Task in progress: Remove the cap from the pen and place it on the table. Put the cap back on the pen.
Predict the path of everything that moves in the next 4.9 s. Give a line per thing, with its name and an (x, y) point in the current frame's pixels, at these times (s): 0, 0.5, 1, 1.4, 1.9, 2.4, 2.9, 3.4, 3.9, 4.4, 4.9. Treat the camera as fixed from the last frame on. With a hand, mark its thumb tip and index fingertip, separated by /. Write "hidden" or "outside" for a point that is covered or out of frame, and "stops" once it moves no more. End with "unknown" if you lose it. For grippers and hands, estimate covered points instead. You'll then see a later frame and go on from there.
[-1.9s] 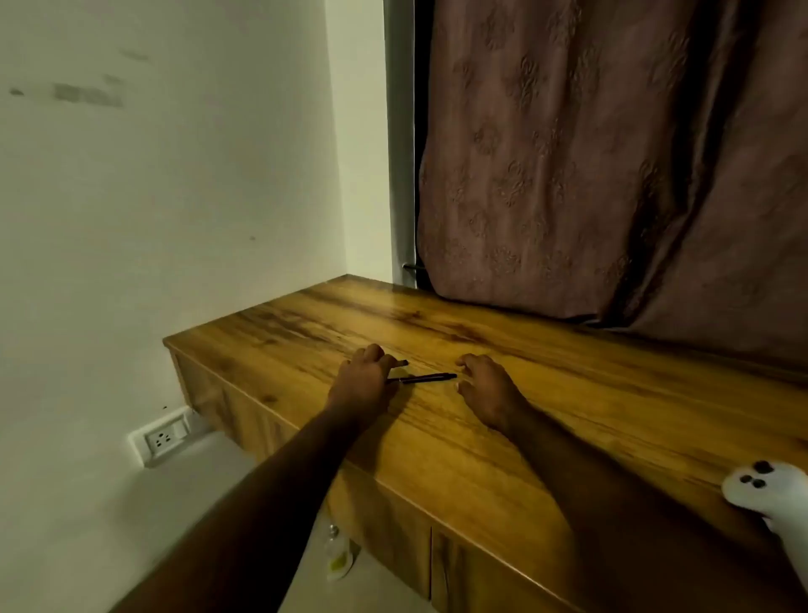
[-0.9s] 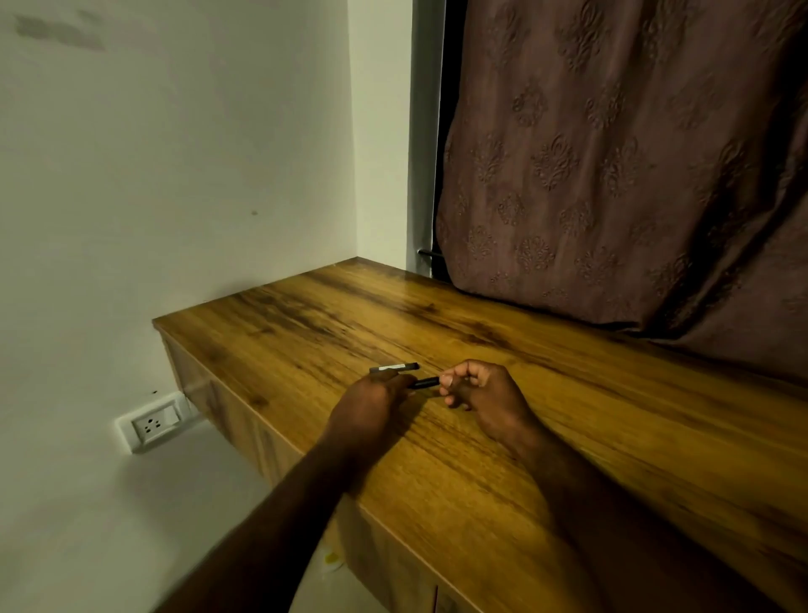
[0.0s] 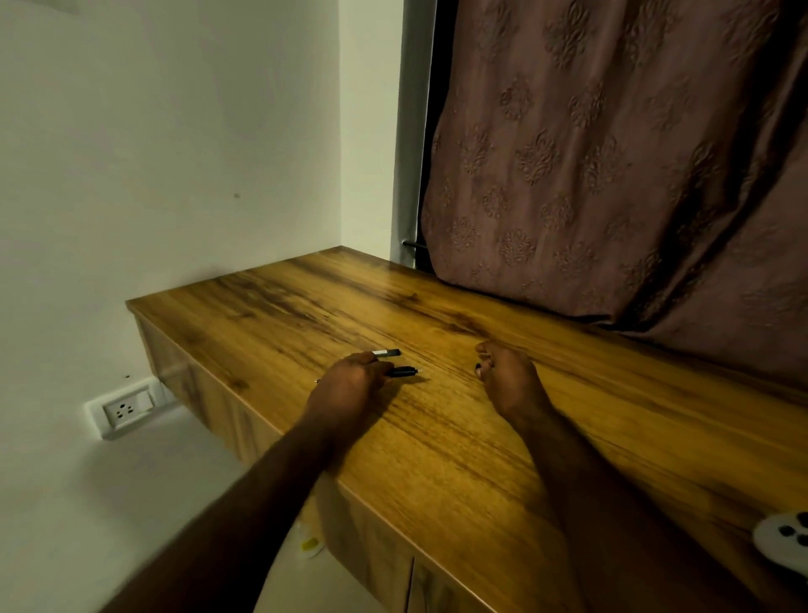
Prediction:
black mechanical pencil: (370, 375) (371, 370) (372, 370) (377, 369) (374, 375) (376, 376) (385, 380) (413, 384) (421, 382) stops
square black lead case cap: (396, 351) (396, 351) (396, 351) (396, 351) (396, 351) (396, 351) (396, 351) (396, 351) (396, 351) (396, 351) (401, 335)
tiny pencil eraser: hidden hidden (418, 365) (422, 364) (482, 377) (482, 380) hidden hidden hidden hidden hidden
left hand: (401, 384)/(398, 373) (399, 375)/(399, 353) (394, 377)/(398, 353) (398, 379)/(407, 357) (401, 383)/(406, 366) (397, 386)/(401, 368) (399, 386)/(405, 370) (381, 386)/(390, 384) (364, 372)/(367, 362) (374, 359)/(367, 360) (373, 347)/(374, 345)
right hand: (487, 367)/(477, 346) (447, 349)/(449, 366) (420, 366)/(418, 368) (428, 360)/(424, 362) (485, 371)/(482, 378) (479, 375)/(479, 378) (452, 353)/(450, 341) (445, 384)/(436, 378) (471, 334)/(468, 332) (409, 368)/(411, 347) (432, 336)/(420, 342)

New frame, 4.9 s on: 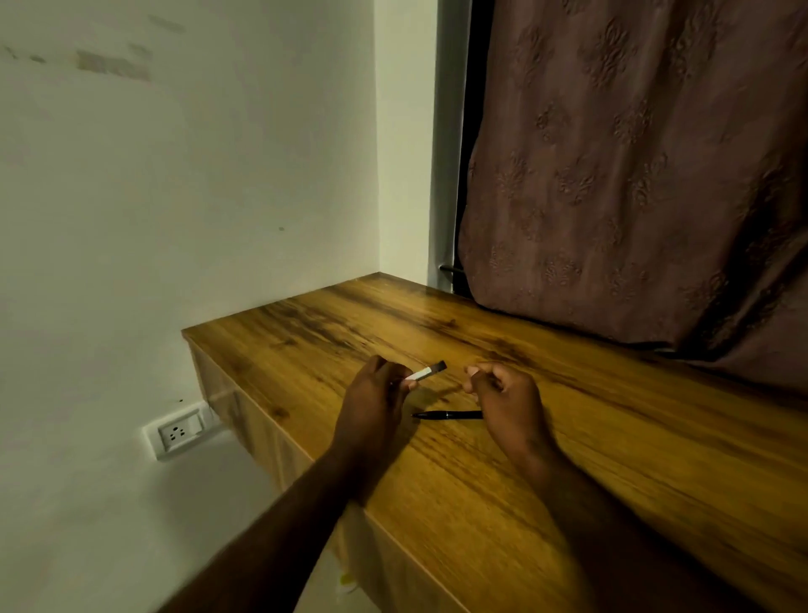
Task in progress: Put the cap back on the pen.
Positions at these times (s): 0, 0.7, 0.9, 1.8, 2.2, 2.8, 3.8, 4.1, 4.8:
clear lead case with white label: (420, 374) (419, 399) (424, 398) (451, 421) (460, 421) (473, 412) (462, 405) (459, 402) (446, 393)
square black lead case cap: (441, 365) (479, 375) (476, 388) (464, 451) stops
left hand: (412, 377)/(413, 376) (423, 395)/(423, 384) (424, 396)/(424, 384) (448, 431)/(446, 413) (452, 433)/(453, 410) (453, 413)/(463, 397) (447, 414)/(448, 401) (445, 410)/(446, 397) (439, 397)/(439, 391)
right hand: (473, 366)/(461, 373) (486, 371)/(476, 376) (468, 419)/(464, 423) (485, 414)/(478, 417) (482, 419)/(478, 420) (492, 417)/(487, 418) (487, 410)/(479, 410) (491, 399)/(485, 403) (529, 378)/(526, 382)

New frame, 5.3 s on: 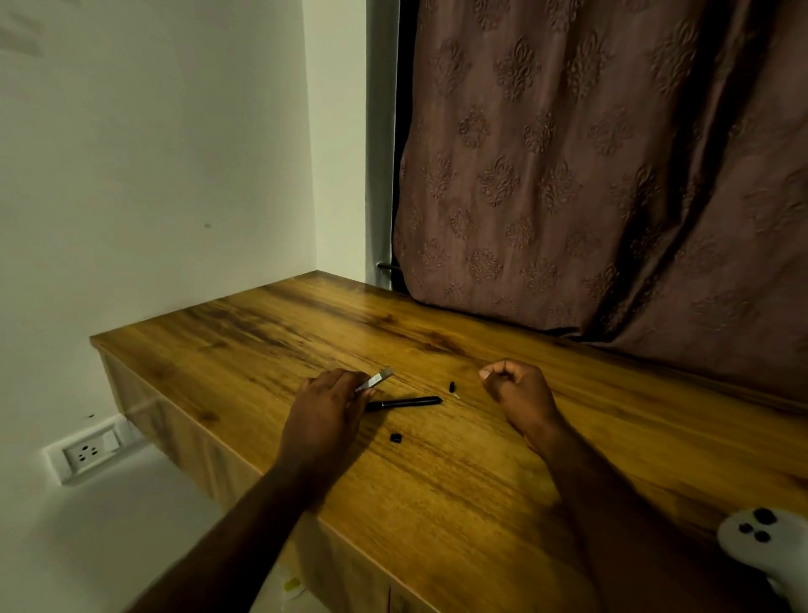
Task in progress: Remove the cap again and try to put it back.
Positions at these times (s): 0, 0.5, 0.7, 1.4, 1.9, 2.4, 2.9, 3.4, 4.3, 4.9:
square black lead case cap: (395, 437) (395, 437) (395, 437) (395, 437) (395, 437) (399, 418) (403, 399) (408, 379) (402, 393) (404, 386)
right hand: (480, 372)/(478, 377) (466, 392)/(468, 394) (463, 394)/(463, 395) (465, 395)/(464, 390) (489, 374)/(484, 370) (385, 438)/(390, 432) (399, 423)/(397, 423) (411, 382)/(410, 367) (407, 393)/(407, 382) (409, 385)/(413, 378)

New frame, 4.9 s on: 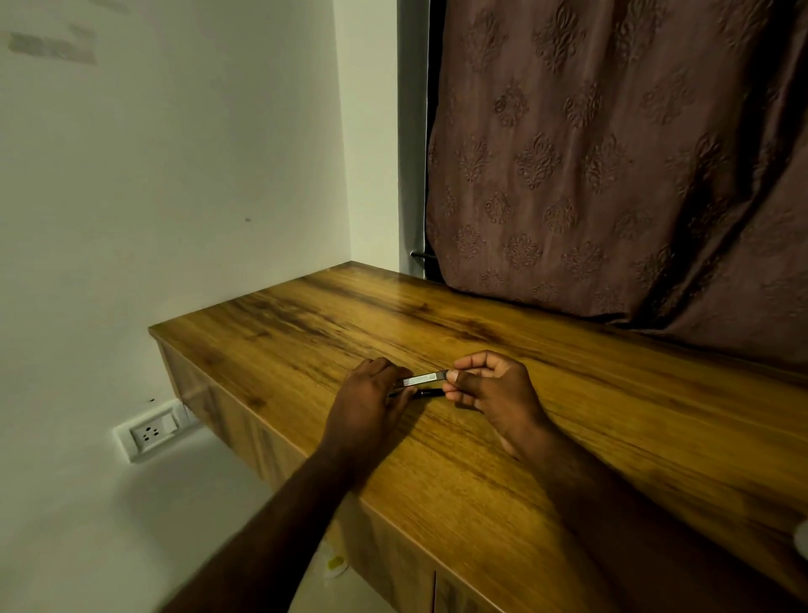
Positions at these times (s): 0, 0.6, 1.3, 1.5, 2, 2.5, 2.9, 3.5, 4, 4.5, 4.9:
black mechanical pencil: (431, 393) (431, 393) (431, 393) (431, 393) (431, 393) (439, 391) (433, 393) (429, 377) (415, 349) (410, 360) (412, 362)
clear lead case with white label: (422, 379) (392, 359) (401, 359) (405, 360) (405, 360) (405, 360) (405, 360) (405, 360) (405, 360) hidden hidden
square black lead case cap: (446, 374) (411, 354) (422, 357) (423, 359) (423, 359) (423, 359) (423, 359) (423, 359) (423, 359) hidden hidden
thin pencil lead: hidden hidden hidden hidden hidden hidden (487, 385) (486, 383) (455, 349) (425, 364) (422, 368)
left hand: (412, 388)/(413, 373) (384, 366)/(386, 375) (394, 361)/(386, 355) (370, 354)/(373, 361) (399, 377)/(393, 392) (444, 394)/(439, 380) (431, 392)/(434, 390) (427, 376)/(425, 381) (431, 363)/(422, 353) (417, 363)/(421, 373) (418, 367)/(420, 379)
right hand: (450, 374)/(454, 367) (461, 364)/(454, 372) (455, 364)/(447, 374) (459, 360)/(449, 374) (515, 342)/(524, 371) (513, 379)/(507, 374) (501, 384)/(497, 384) (503, 382)/(501, 388) (468, 362)/(460, 362) (427, 379)/(422, 384) (419, 385)/(415, 389)

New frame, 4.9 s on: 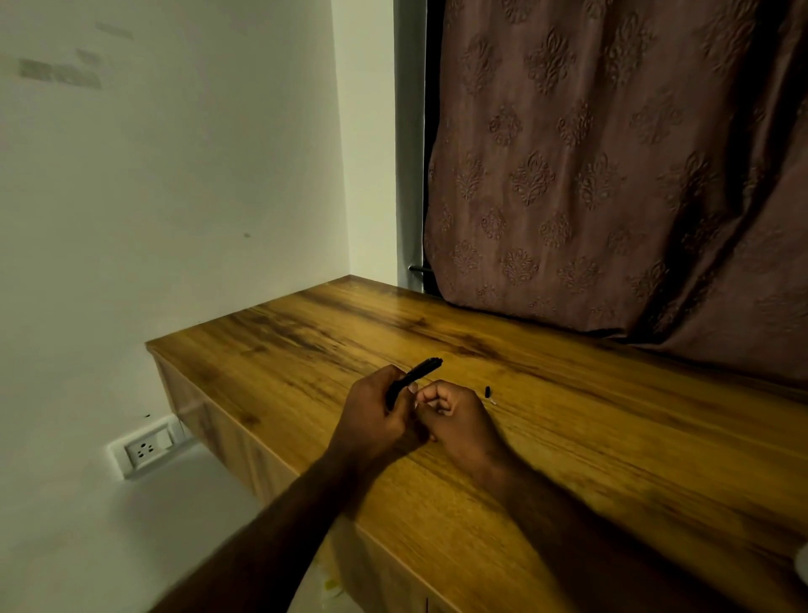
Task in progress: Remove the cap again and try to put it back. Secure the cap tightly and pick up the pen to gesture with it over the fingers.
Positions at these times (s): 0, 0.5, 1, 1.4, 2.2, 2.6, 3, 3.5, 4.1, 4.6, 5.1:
black mechanical pencil: (405, 379) (414, 378) (419, 378) (418, 377) (417, 377) (415, 377) (415, 377) (415, 376) (415, 375) (420, 381) (425, 384)
thin pencil lead: (415, 386) (457, 363) (458, 360) hidden hidden hidden hidden hidden hidden hidden hidden
left hand: (411, 384)/(413, 397) (418, 381)/(416, 379) (414, 384)/(418, 380) (412, 382)/(415, 380) (413, 383)/(417, 379) (411, 383)/(416, 378) (412, 382)/(416, 379) (411, 382)/(417, 379) (416, 380)/(421, 377) (416, 385)/(421, 378) (417, 391)/(425, 372)
right hand: (413, 402)/(409, 406) (464, 367)/(461, 362) (461, 356)/(459, 350) (460, 359)/(457, 353) (455, 362)/(452, 356) (453, 362)/(447, 358) (456, 362)/(446, 356) (456, 366)/(442, 349) (454, 368)/(446, 339) (512, 354)/(515, 380) (491, 400)/(493, 407)

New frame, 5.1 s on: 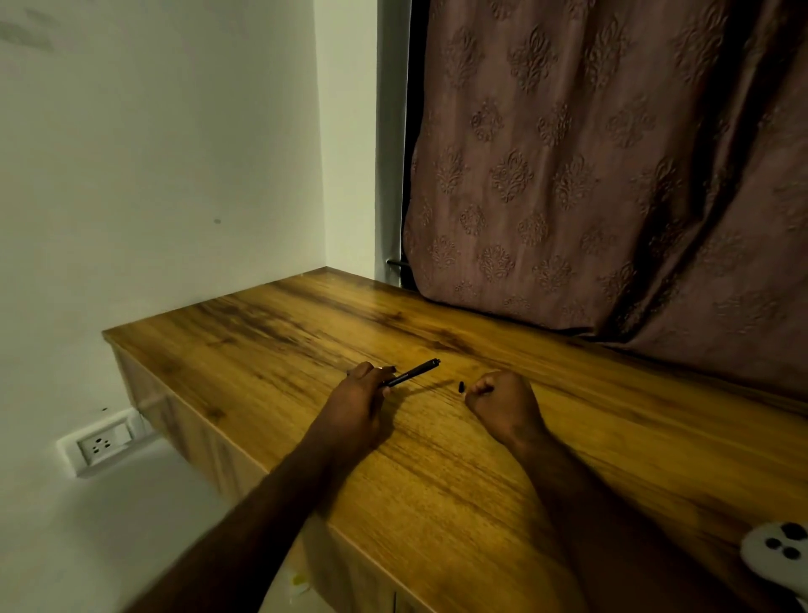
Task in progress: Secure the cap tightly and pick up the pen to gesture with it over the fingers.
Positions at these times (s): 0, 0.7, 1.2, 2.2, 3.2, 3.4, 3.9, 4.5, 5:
tiny pencil eraser: (465, 397) (463, 353) (442, 353) (444, 357) (446, 361) (446, 363) (446, 362) (448, 368) (440, 366)
right hand: (464, 395)/(466, 402) (468, 354)/(465, 345) (449, 354)/(441, 345) (449, 353)/(442, 356) (455, 359)/(444, 358) (451, 362)/(445, 367) (455, 357)/(444, 365) (459, 359)/(453, 370) (460, 389)/(455, 387)

